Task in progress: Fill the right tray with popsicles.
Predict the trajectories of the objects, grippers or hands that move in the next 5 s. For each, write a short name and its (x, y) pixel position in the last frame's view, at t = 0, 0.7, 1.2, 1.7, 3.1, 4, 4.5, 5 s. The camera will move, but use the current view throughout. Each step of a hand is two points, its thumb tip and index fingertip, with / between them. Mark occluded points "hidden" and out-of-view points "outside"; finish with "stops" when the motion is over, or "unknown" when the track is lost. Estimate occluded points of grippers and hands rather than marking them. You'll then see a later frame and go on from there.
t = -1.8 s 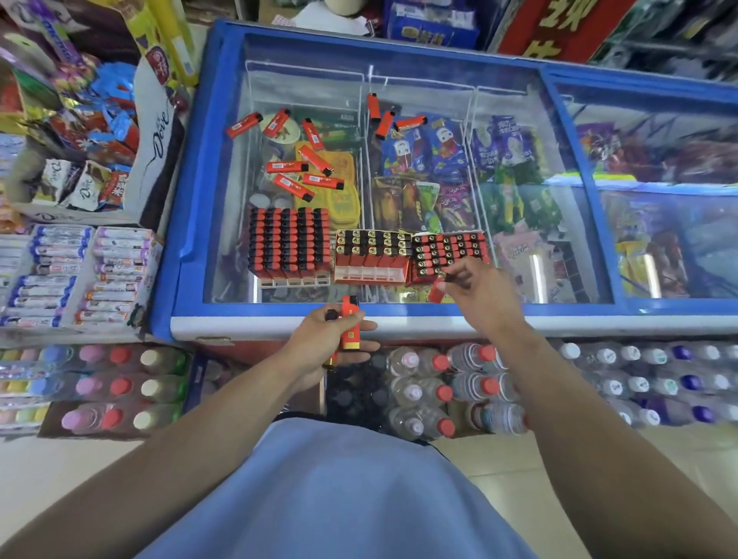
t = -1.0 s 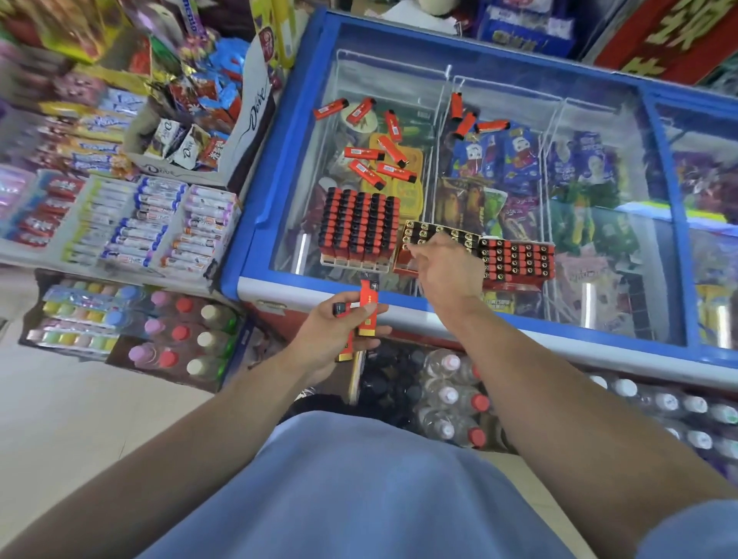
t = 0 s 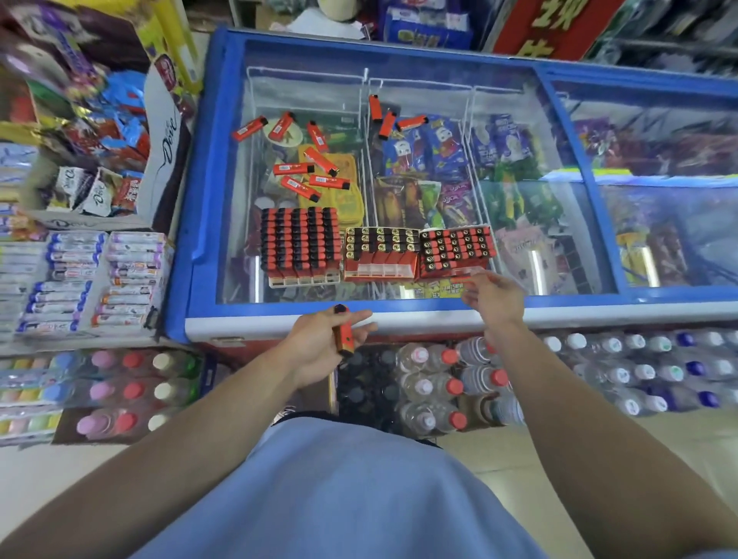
red lighter with black top: (344, 333) (367, 322) (392, 316) hidden hidden hidden hidden hidden
bunch of red lighters: (294, 158) (294, 158) (294, 158) (294, 158) (300, 164) (285, 126) (350, 96) (382, 101)
bunch of red lighters: (390, 119) (390, 119) (390, 119) (390, 119) (390, 119) (390, 119) (415, 118) (390, 136)
left hand: (353, 317)/(355, 312) (372, 305)/(376, 305) (400, 315)/(407, 306) (453, 296)/(424, 275) (309, 205)/(304, 169) (290, 128)/(260, 121) (345, 106)/(341, 107) (391, 113)/(372, 113)
right hand: (474, 278)/(471, 279) (462, 259)/(456, 268) (440, 263)/(444, 269) (494, 264)/(496, 261) (349, 202)/(342, 176) (305, 124)/(327, 125) (402, 113)/(411, 125) (374, 125)/(401, 132)

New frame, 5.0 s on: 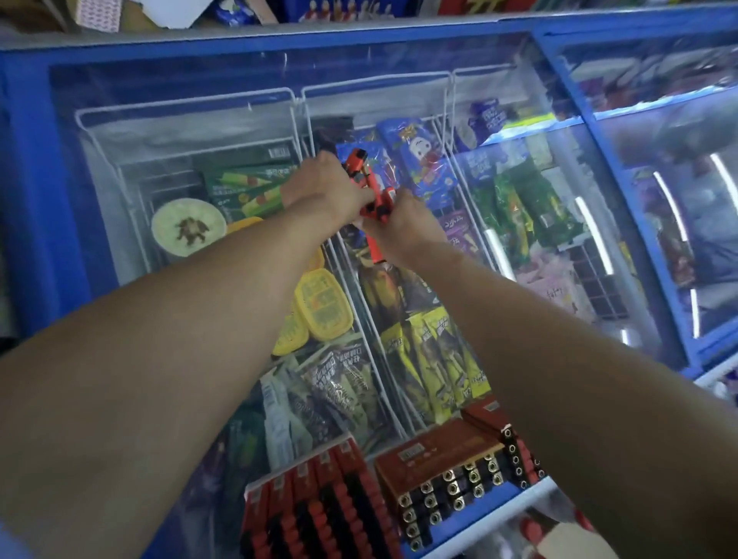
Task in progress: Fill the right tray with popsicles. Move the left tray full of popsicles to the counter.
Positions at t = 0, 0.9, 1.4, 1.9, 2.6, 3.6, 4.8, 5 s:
bunch of red lighters: (356, 168) (306, 333) (324, 498) outside outside outside outside outside
bunch of red lighters: (378, 219) (364, 311) (426, 465) outside outside (474, 513) (457, 485) (448, 496)
left hand: (377, 189)/(341, 188) (340, 312)/(338, 312) (369, 501)/(382, 478) outside outside/(413, 553) outside outside outside
right hand: (355, 215)/(394, 208) (324, 317)/(333, 322) (410, 520)/(431, 531) outside outside outside/(475, 527) (465, 513)/(462, 492) (466, 521)/(457, 501)

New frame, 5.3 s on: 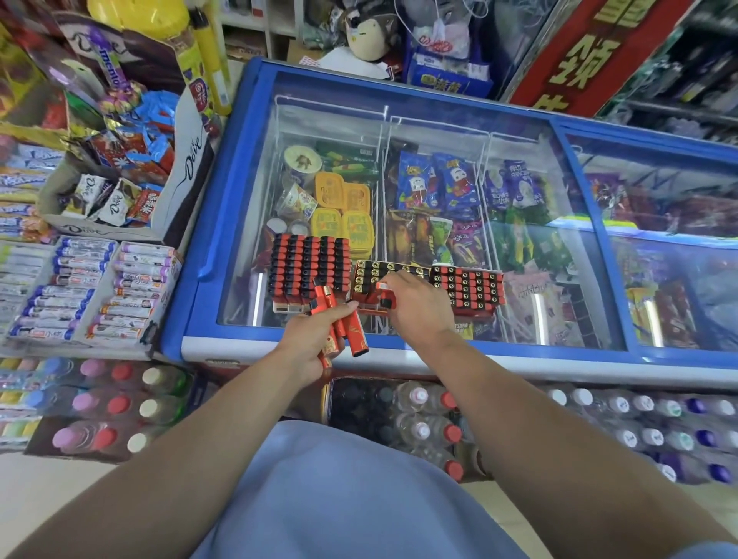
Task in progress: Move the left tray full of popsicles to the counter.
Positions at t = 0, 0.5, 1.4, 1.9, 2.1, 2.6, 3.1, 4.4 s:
bunch of red lighters: (338, 323) (349, 320) (342, 327) (339, 324) (339, 326) (349, 326) (324, 336) (285, 331)
bunch of red lighters: (381, 295) (414, 323) (402, 332) (405, 337) (401, 335) (408, 333) (386, 336) (346, 297)
left hand: (359, 306)/(349, 312) (370, 305)/(362, 312) (363, 310)/(353, 315) (358, 308)/(349, 314) (358, 308)/(349, 313) (372, 310)/(362, 315) (343, 317)/(336, 323) (298, 312)/(295, 323)
right hand: (395, 304)/(385, 285) (395, 285)/(397, 302) (395, 317)/(392, 319) (389, 289)/(388, 303) (383, 283)/(385, 308) (398, 306)/(387, 308) (369, 298)/(370, 315) (340, 296)/(340, 288)

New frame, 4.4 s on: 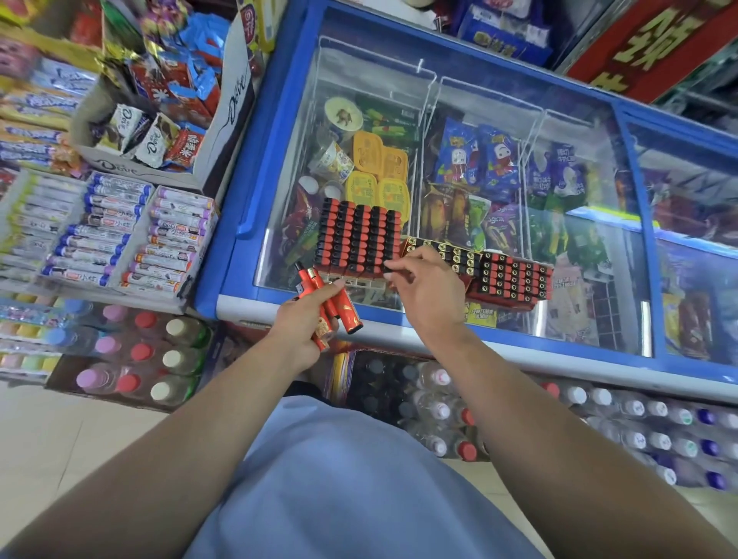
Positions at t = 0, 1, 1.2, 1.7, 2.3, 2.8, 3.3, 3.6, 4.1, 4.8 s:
bunch of red lighters: (327, 302) (301, 314) (296, 311) (286, 301) (285, 291) (278, 289) (279, 284) (282, 292) (327, 295) (357, 309)
bunch of red lighters: (394, 274) (367, 327) (339, 310) (322, 284) (327, 278) hidden hidden hidden hidden hidden
left hand: (344, 284)/(336, 295) (320, 291)/(313, 303) (311, 289)/(306, 300) (301, 279)/(295, 291) (301, 272)/(297, 283) (295, 268)/(291, 280) (304, 268)/(294, 277) (311, 275)/(302, 280) (356, 287)/(352, 282) (382, 302)/(383, 293)
right hand: (389, 273)/(388, 264) (354, 315)/(351, 314) (332, 294)/(349, 304) (333, 292)/(333, 286) (326, 280)/(334, 283) (324, 264)/(330, 268) (289, 286)/(311, 286) (330, 310)/(341, 283) (462, 291)/(465, 279) (465, 287)/(463, 273)

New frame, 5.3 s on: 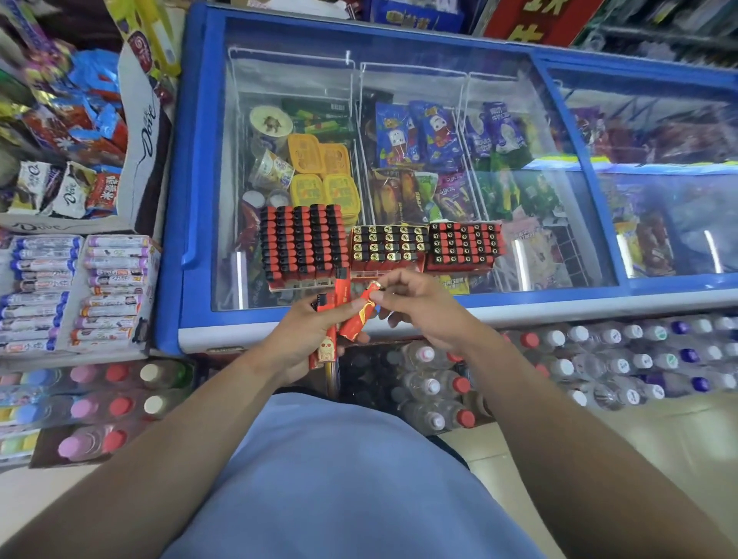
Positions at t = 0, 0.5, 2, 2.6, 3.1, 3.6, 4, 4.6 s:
bunch of red lighters: (331, 320) (320, 321) (276, 329) (281, 342) (286, 335) (286, 344) (301, 333) hidden
left hand: (366, 300)/(363, 297) (346, 310)/(344, 301) (283, 312)/(290, 304) (290, 317)/(297, 314) (301, 310)/(307, 314) (293, 326)/(301, 315) (310, 314)/(323, 317) (290, 310)/(272, 297)
right hand: (374, 298)/(378, 292) (430, 261)/(428, 249) (300, 282)/(295, 268) (330, 274)/(329, 261) (307, 279)/(306, 267) (343, 275)/(341, 262) (328, 277)/(322, 267) (350, 279)/(350, 264)

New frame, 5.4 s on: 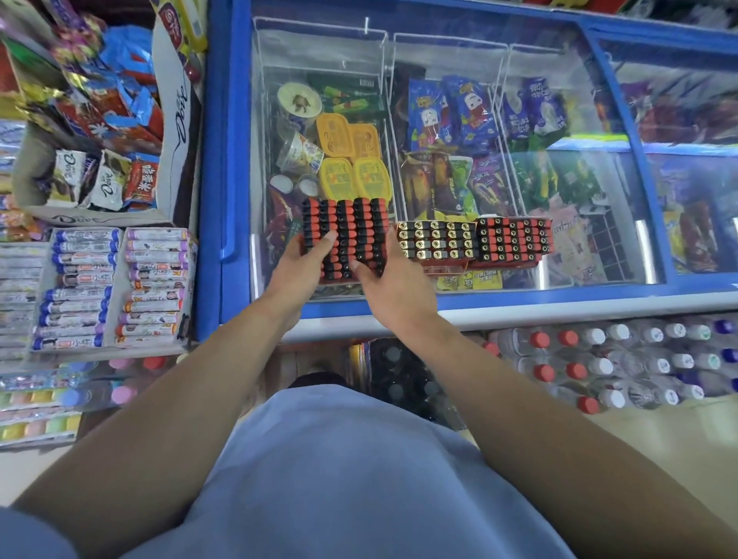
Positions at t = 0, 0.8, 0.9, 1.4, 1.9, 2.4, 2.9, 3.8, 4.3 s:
tray of red and black lighters: (345, 239) (321, 244) (330, 246) (307, 327) outside outside outside outside outside
left hand: (334, 231)/(327, 229) (318, 239)/(304, 246) (317, 239)/(311, 249) (296, 348)/(291, 333) outside outside outside outside outside
right hand: (351, 257)/(385, 225) (338, 251)/(345, 237) (345, 256)/(349, 247) (334, 341)/(335, 312) outside/(54, 499) outside outside outside outside

